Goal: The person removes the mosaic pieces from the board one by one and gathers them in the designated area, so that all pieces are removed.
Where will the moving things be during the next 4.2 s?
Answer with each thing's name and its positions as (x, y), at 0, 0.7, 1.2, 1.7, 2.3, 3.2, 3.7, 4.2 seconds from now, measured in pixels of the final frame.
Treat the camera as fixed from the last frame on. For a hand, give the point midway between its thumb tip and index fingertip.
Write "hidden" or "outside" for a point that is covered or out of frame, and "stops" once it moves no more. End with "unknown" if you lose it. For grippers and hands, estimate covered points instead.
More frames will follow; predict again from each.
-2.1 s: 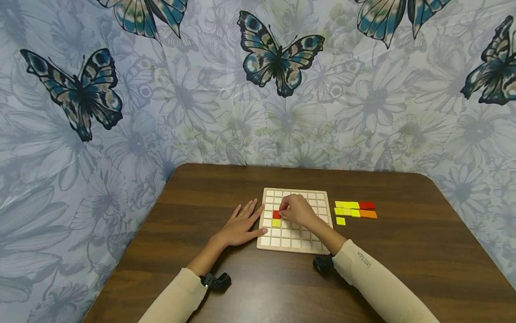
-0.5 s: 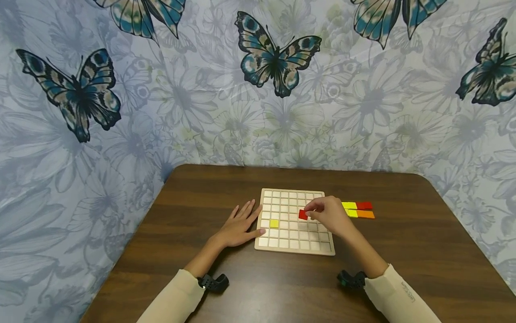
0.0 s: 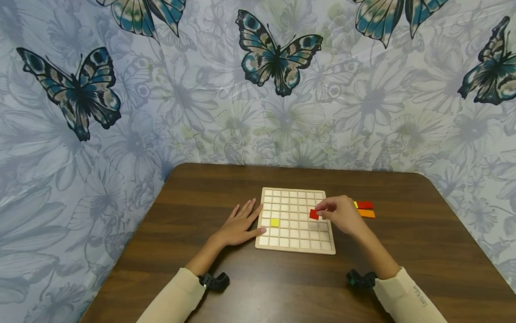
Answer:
red square mosaic tile: (314, 214) (325, 213) (337, 212) (346, 215) (349, 221) stops
right hand: (311, 212) (321, 210) (333, 209) (341, 213) (345, 219) (338, 212) (324, 212) (309, 218)

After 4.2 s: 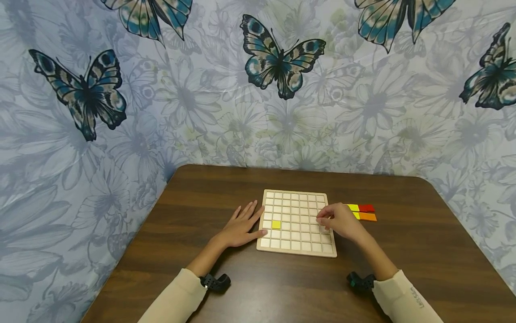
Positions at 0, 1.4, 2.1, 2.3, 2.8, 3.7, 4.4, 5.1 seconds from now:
yellow square mosaic tile: (277, 224) (277, 224) (276, 225) (277, 223) (288, 219) (320, 218) (340, 213) (355, 215)
right hand: (311, 220) (272, 225) (271, 223) (272, 221) (282, 217) (316, 216) (337, 209) (350, 212)

